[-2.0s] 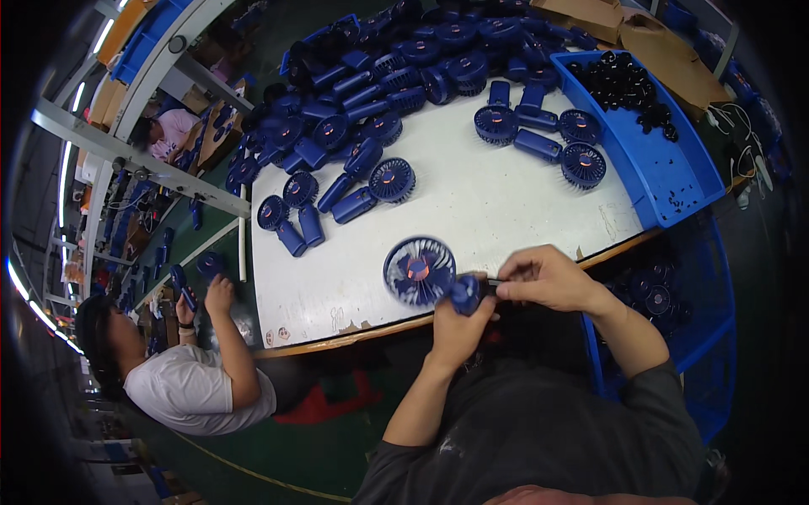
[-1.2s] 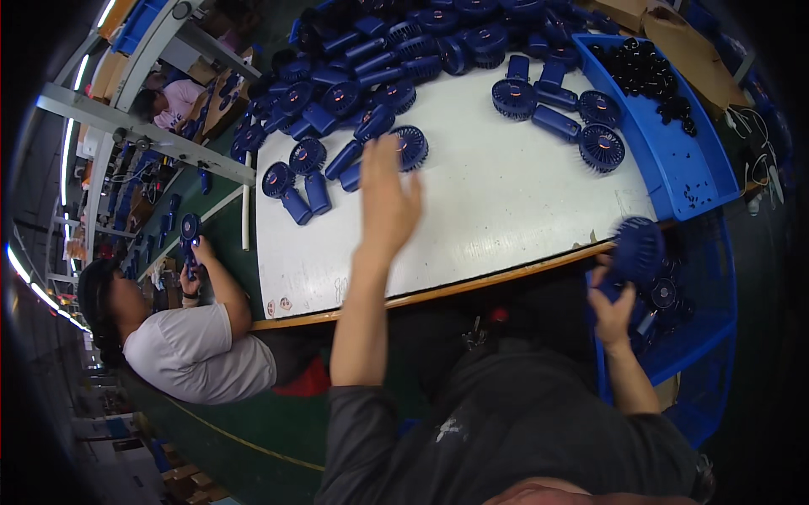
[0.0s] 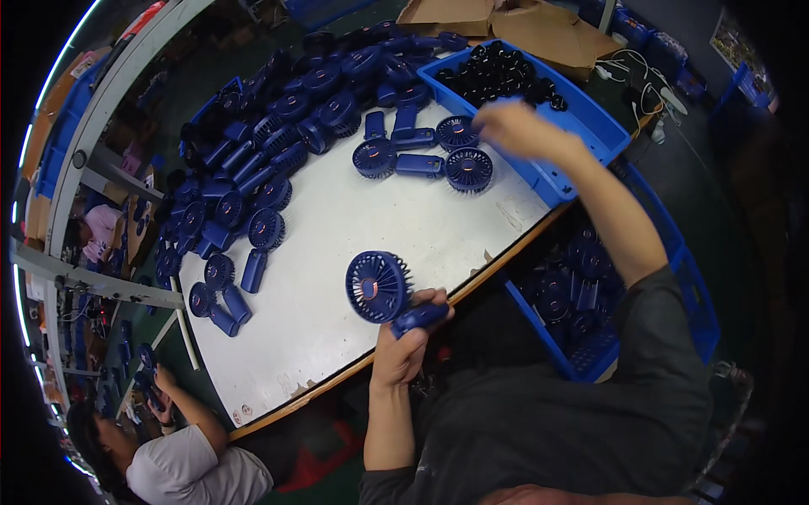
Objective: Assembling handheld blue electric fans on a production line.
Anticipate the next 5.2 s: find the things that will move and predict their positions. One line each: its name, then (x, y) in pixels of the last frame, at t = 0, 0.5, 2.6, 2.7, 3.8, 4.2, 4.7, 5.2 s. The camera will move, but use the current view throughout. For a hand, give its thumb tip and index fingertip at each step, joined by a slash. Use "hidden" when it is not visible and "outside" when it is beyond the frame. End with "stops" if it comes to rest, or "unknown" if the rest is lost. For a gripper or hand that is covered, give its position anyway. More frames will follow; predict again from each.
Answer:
blue handheld fan: (391, 295) (355, 299) hidden hidden hidden hidden hidden hidden
blue handheld fan: (262, 242) (262, 242) (398, 276) (402, 277) (360, 302) (374, 307) (560, 258) hidden
blue handheld fan: hidden hidden hidden hidden (259, 289) (259, 289) (259, 289) (353, 309)
left hand: (422, 329)/(425, 283) (415, 301)/(413, 284) (389, 277)/(439, 262) (405, 284)/(442, 265) (399, 307)/(397, 292) (362, 307)/(397, 291) (257, 295)/(253, 254) (382, 311)/(358, 286)
right hand: (501, 149)/(489, 136) (466, 224)/(457, 217) (422, 313)/(429, 286) (435, 288)/(442, 267) (418, 309)/(404, 293) (401, 331)/(370, 306) (547, 292)/(550, 269) (508, 307)/(508, 277)

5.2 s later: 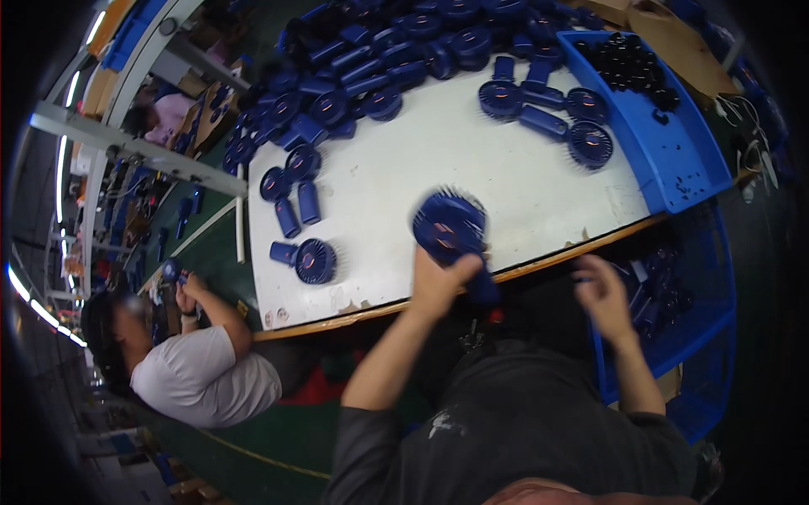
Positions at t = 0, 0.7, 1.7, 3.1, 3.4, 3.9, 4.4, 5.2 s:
blue handheld fan: (456, 239) (523, 219) (471, 239) hidden hidden hidden hidden hidden
blue handheld fan: (307, 259) (307, 259) (307, 259) (477, 259) (494, 228) (436, 243) (436, 245) (420, 243)
small black plastic clip: hidden hidden hidden hidden hidden hidden (630, 95) (492, 251)
left hand: (472, 253)/(450, 220) (532, 277)/(533, 251) (456, 240)/(494, 232) (459, 241)/(508, 239) (512, 285)/(515, 254) (486, 280)/(482, 264) (486, 278)/(480, 259) (483, 263)/(473, 243)
right hand: (581, 292)/(589, 262) (660, 115)/(653, 96) (489, 272)/(473, 238) (487, 311)/(500, 284) (595, 117)/(594, 111) (626, 85)/(621, 82) (629, 106)/(626, 92) (501, 260)/(488, 239)

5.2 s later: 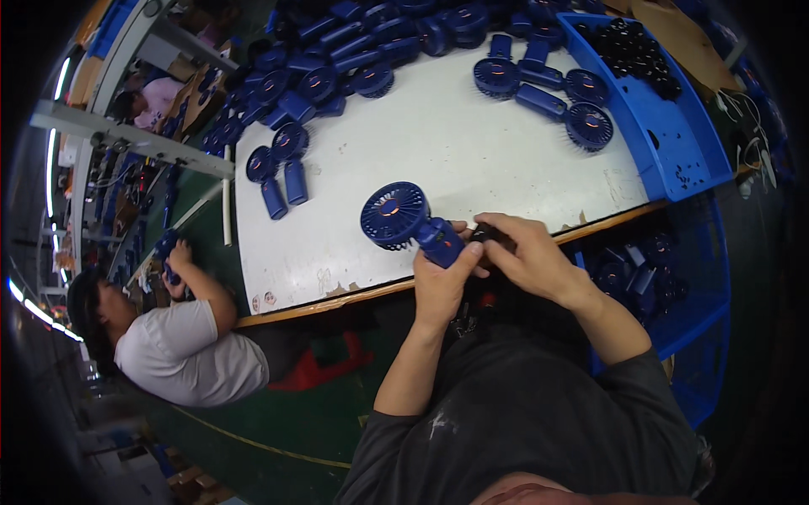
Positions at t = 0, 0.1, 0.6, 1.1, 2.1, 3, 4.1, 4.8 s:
blue handheld fan: (408, 225) (406, 226) (410, 230) (441, 235) hidden hidden hidden hidden
blue handheld fan: (292, 155) (292, 155) (292, 155) (292, 155) (357, 195) (447, 227) (451, 242) (666, 239)
small black plastic clip: hidden hidden hidden hidden hidden (652, 114) (446, 252) hidden
left hand: (475, 246)/(464, 225) (478, 249)/(465, 227) (477, 255)/(465, 237) (436, 239)/(481, 230) (388, 211)/(373, 201) (498, 274)/(495, 251) (444, 262)/(489, 254) (281, 175)/(244, 181)
right hand: (493, 243)/(480, 221) (503, 242)/(484, 221) (485, 252)/(486, 248) (471, 273)/(451, 236) (612, 273)/(617, 254) (654, 122)/(655, 113) (476, 264)/(457, 240) (635, 264)/(649, 246)

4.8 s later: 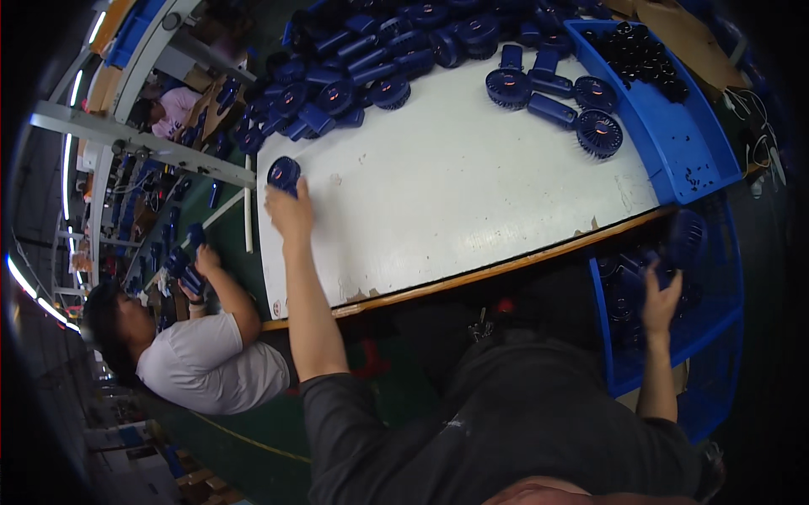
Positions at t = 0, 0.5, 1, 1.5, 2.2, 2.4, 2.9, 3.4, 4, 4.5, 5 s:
blue handheld fan: (286, 183) (398, 218) (514, 218) (471, 221) (493, 235) (487, 235) (621, 245) (658, 272) hidden hidden hidden
blue handheld fan: hidden hidden hidden hidden hidden hidden (309, 98) (311, 102) (504, 237) (531, 195) (473, 231)
small black plastic clip: hidden hidden hidden (641, 72) (493, 234) (486, 232) hidden hidden hidden hidden hidden
left hand: (308, 178)/(271, 183) (419, 234)/(410, 218) (527, 253)/(545, 229) (519, 261)/(515, 246) (515, 264)/(527, 254) (473, 236)/(518, 235) (477, 164)/(425, 118) (326, 110)/(324, 113) (472, 207)/(510, 215) (524, 271)/(527, 238) (491, 289)/(488, 268)
right hand: (650, 271)/(664, 254) (603, 286)/(607, 264) (557, 232)/(553, 214) (639, 91)/(634, 67) (512, 249)/(504, 228) (502, 258)/(490, 225) (589, 285)/(596, 254) (650, 286)/(661, 276) (498, 291)/(511, 265) (640, 58)/(645, 44) (618, 46)/(628, 39)

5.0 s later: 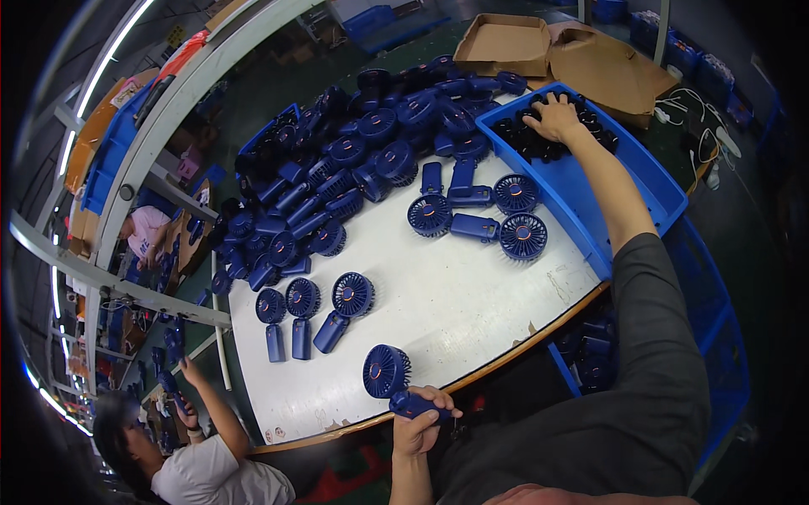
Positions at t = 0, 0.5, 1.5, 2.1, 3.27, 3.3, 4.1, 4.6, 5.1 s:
blue handheld fan: (397, 383) (394, 383) (392, 388) (382, 394) (625, 332) (626, 334) hidden hidden hidden
blue handheld fan: (302, 311) (302, 311) (302, 311) (302, 311) (300, 305) (300, 305) (458, 355) (413, 362) (408, 366)
small black plastic clip: hidden hidden (584, 162) (450, 388) hidden hidden hidden hidden hidden
small black plastic clip: hidden hidden hidden hidden hidden hidden hidden (551, 227) (433, 381)
left hand: (436, 413)/(431, 396) (431, 405)/(425, 385) (451, 393)/(444, 380) (447, 391)/(440, 381) (309, 318)/(280, 307) (307, 320)/(278, 307) (475, 398)/(483, 360) (472, 380)/(461, 367) (451, 390)/(451, 374)
right hand: (527, 120)/(537, 105) (574, 192)/(575, 173) (590, 166)/(584, 157) (454, 395)/(449, 382) (628, 344)/(641, 327) (628, 345)/(639, 328) (547, 284)/(537, 274) (562, 240)/(555, 228) (446, 386)/(434, 372)

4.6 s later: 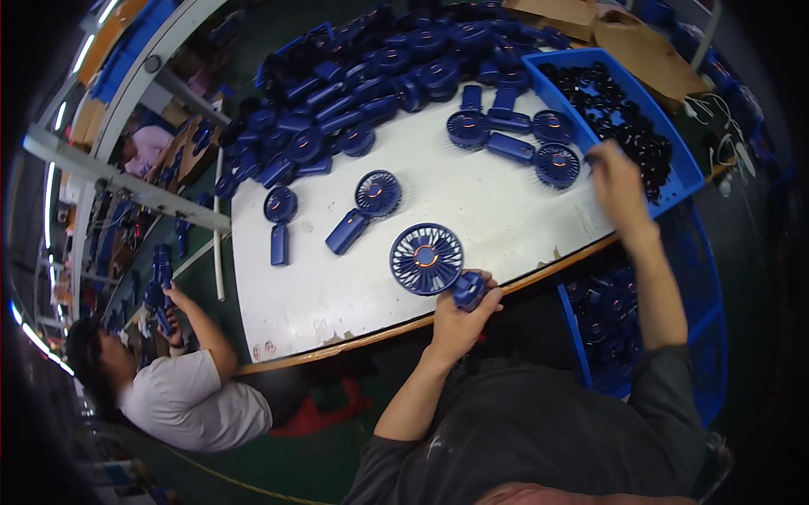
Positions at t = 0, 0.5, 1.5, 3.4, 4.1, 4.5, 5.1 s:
blue handheld fan: (439, 268) (433, 271) (643, 284) hidden hidden hidden hidden
blue handheld fan: (368, 206) (368, 206) (371, 202) (460, 272) (649, 277) hidden hidden
blue handheld fan: hidden hidden hidden (334, 199) (324, 194) (431, 258) (465, 265)
small black plastic clip: (590, 160) (464, 285) hidden hidden hidden hidden hidden
left hand: (498, 295)/(488, 280) (477, 302)/(476, 287) (374, 221)/(348, 191) (452, 278)/(487, 273) (331, 213)/(307, 197) (446, 259)/(436, 245) (491, 305)/(491, 270)
right hand: (598, 175)/(594, 163) (476, 293)/(466, 275) (632, 306)/(647, 294) (473, 298)/(456, 264) (637, 298)/(650, 287) (545, 313)/(546, 284) (612, 158)/(606, 153)

